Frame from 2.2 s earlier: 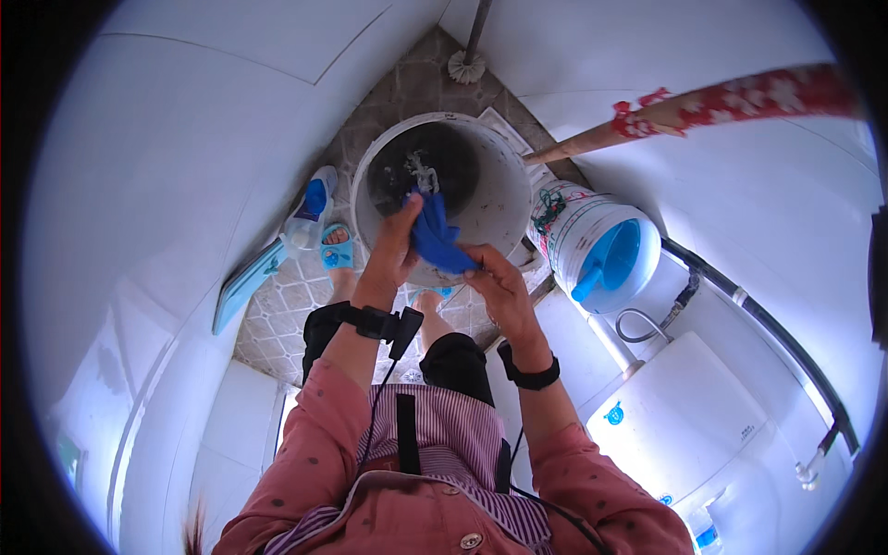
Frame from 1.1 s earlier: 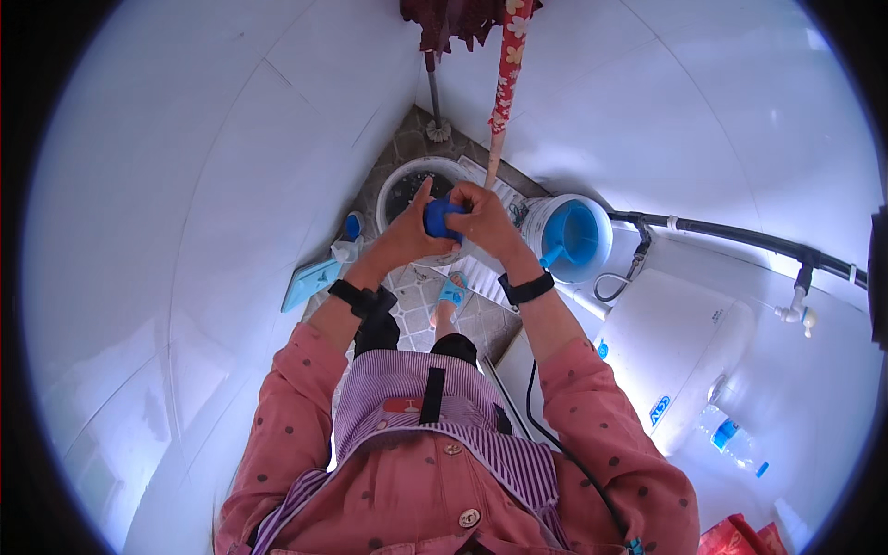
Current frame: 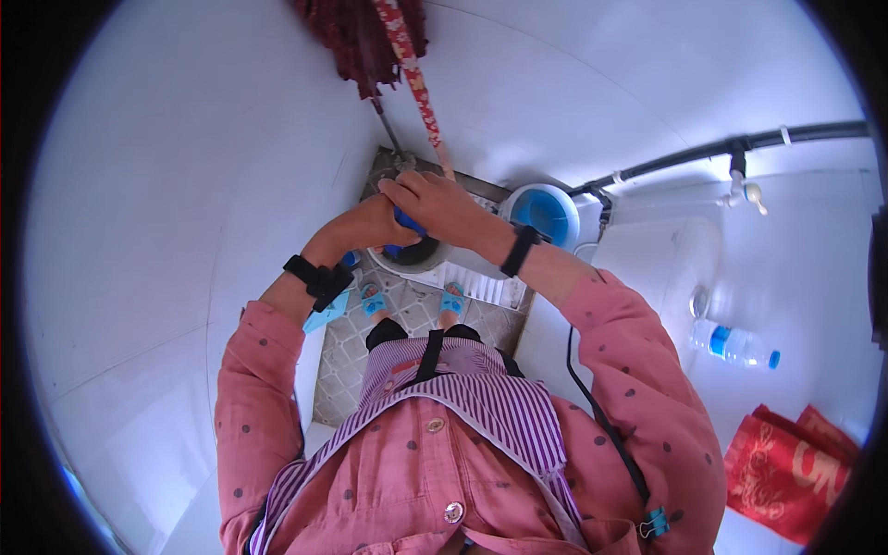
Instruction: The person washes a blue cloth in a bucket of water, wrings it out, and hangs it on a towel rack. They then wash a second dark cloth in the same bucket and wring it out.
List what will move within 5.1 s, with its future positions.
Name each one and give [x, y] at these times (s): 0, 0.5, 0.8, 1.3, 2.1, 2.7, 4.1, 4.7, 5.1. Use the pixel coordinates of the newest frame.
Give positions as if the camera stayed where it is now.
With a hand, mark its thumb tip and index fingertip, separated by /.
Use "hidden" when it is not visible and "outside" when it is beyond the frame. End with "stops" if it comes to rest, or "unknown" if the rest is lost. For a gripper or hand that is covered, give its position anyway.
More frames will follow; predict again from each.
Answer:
blue cloth: [408, 222] [418, 218] [435, 209] [435, 217] [433, 176] [425, 158] [405, 169] [430, 223] [415, 199]
left hand: [416, 237]/[413, 215] [405, 205]/[410, 189] [420, 218]/[433, 190] [441, 247]/[438, 222] [417, 188]/[434, 153] [462, 219]/[458, 206] [435, 196]/[430, 179] [460, 256]/[442, 258] [409, 208]/[399, 197]
right hand: [415, 213]/[388, 188] [415, 235]/[419, 233] [434, 231]/[433, 212] [449, 208]/[431, 191] [438, 203]/[434, 195] [433, 190]/[397, 174] [437, 171]/[428, 153] [432, 224]/[386, 220] [415, 221]/[413, 210]

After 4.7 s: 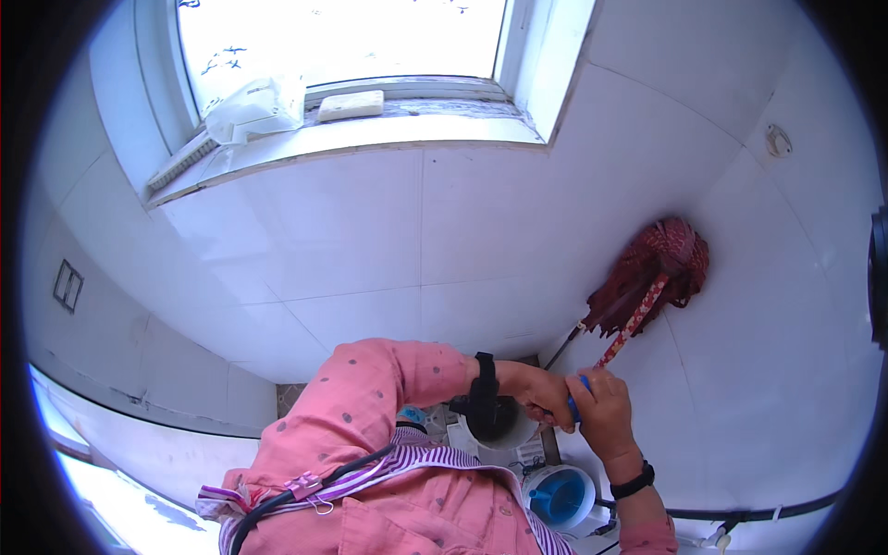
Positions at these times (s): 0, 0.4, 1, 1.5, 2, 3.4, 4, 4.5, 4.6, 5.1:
blue cloth: [576, 402] [554, 394] [574, 356] [582, 397] [565, 379] [582, 367] [572, 385] [565, 398] [568, 400] [571, 433]
left hand: [564, 431]/[555, 424] [546, 394]/[549, 384] [568, 380]/[556, 374] [574, 425]/[560, 413] [559, 381]/[564, 370] [565, 412]/[551, 404] [540, 389]/[540, 385] [558, 391]/[565, 382] [562, 392]/[569, 385] [577, 428]/[589, 430]
right hand: [577, 403]/[572, 378] [539, 404]/[546, 398] [581, 393]/[579, 363] [587, 387]/[589, 385] [570, 384]/[571, 378] [574, 380]/[568, 361] [542, 388]/[549, 383] [544, 405]/[554, 411] [544, 411]/[558, 416] [546, 434]/[553, 444]

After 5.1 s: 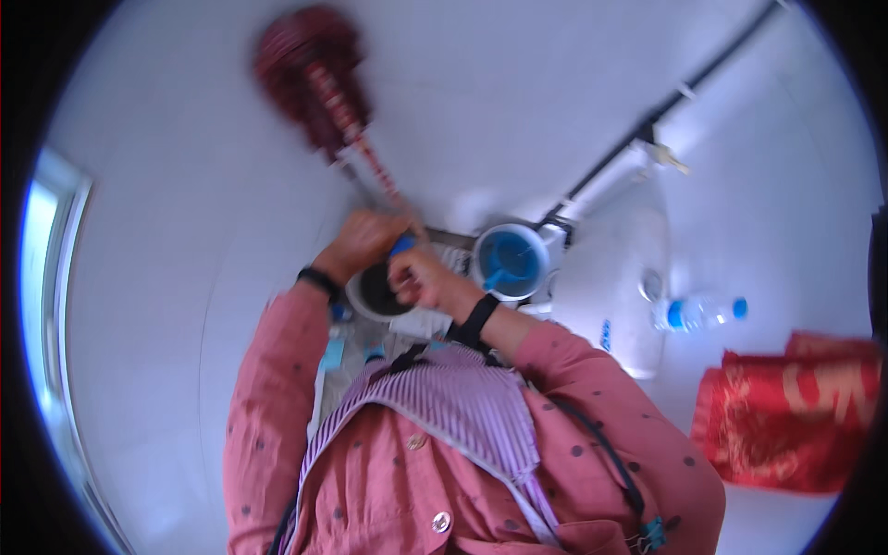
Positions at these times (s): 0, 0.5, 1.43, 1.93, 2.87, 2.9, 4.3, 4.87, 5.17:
blue cloth: [402, 244] [441, 240] [512, 432] [574, 445] [542, 512] [533, 499] [541, 488] hidden hidden
left hand: [400, 236]/[408, 225] [426, 267]/[436, 260] [505, 453]/[515, 447] [562, 470]/[580, 462] [585, 423]/[588, 423] [581, 424]/[582, 423] [605, 528]/[604, 521] [593, 436]/[614, 424] [572, 422]/[585, 417]
right hand: [389, 271]/[405, 267] [429, 294]/[415, 273] [490, 447]/[492, 454] [546, 526]/[536, 527] outside [552, 534]/[552, 534] [521, 523]/[537, 522] unknown

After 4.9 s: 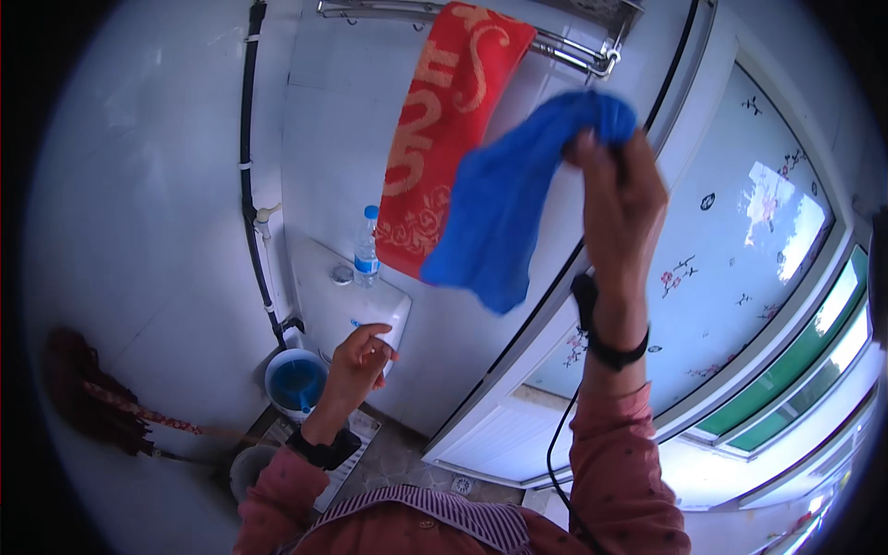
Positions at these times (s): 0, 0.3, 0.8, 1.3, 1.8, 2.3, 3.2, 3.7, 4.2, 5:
blue cloth: [506, 201] [547, 82] [548, 101] [557, 100] [557, 100] [560, 77] [435, 228] [405, 248] [428, 181] [505, 96]
left hand: [387, 348]/[389, 331] [379, 363]/[383, 353] [345, 394]/[350, 393] [310, 423]/[314, 431] [290, 407]/[296, 408] [345, 359]/[350, 357] [355, 156]/[362, 160] [350, 73]/[368, 87] [345, 43]/[361, 43] outside
right hand: [586, 141]/[592, 147] [562, 11]/[568, 1] [530, 21]/[547, 29] [473, 186]/[459, 152] [566, 206]/[561, 199] [608, 24]/[600, 27] [507, 151]/[512, 173] [482, 196]/[491, 169] [539, 182]/[539, 182] [577, 37]/[588, 30]

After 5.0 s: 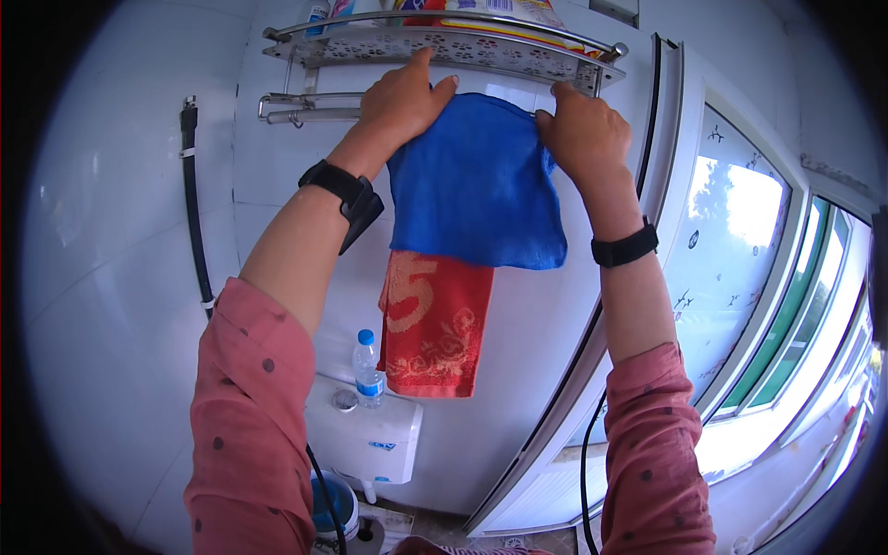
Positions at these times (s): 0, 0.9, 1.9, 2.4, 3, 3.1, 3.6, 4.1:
blue cloth: [476, 183] [467, 185] [547, 231] hidden hidden hidden hidden hidden
left hand: [454, 81]/[424, 52] [461, 82]/[440, 86] outside outside outside outside outside outside
right hand: [554, 113]/[561, 101] [521, 107]/[526, 105] [409, 541]/[413, 544] outside outside outside outside outside

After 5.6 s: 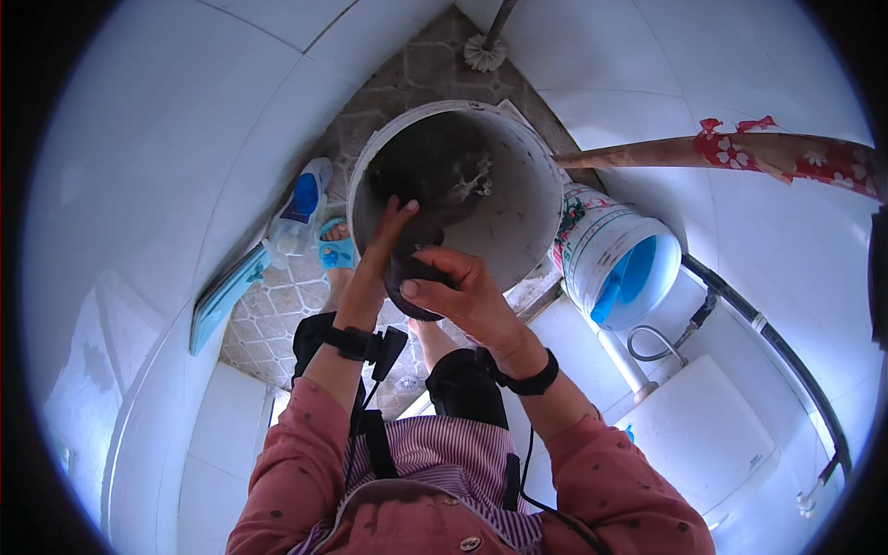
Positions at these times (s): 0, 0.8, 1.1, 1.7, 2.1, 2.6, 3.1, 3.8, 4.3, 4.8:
dark cloth: [413, 271] [430, 200] [449, 176] [443, 182] [434, 207] [403, 254] [441, 192] [442, 178] [428, 260] [409, 226]
left hand: [410, 229]/[407, 201] [414, 246]/[420, 217] [418, 245]/[411, 199] [419, 240]/[410, 198] [416, 215]/[391, 202] [407, 217]/[414, 206] [418, 243]/[426, 205] [425, 235]/[409, 191] [404, 200]/[422, 203] [395, 210]/[410, 200]
right hand: [407, 283]/[399, 269] [464, 199]/[463, 187] [449, 173]/[454, 161] [434, 172]/[444, 164] [442, 215]/[448, 225] [405, 222]/[420, 234] [485, 188]/[489, 183] [427, 184]/[438, 172] [457, 249]/[446, 255] [425, 172]/[435, 168]

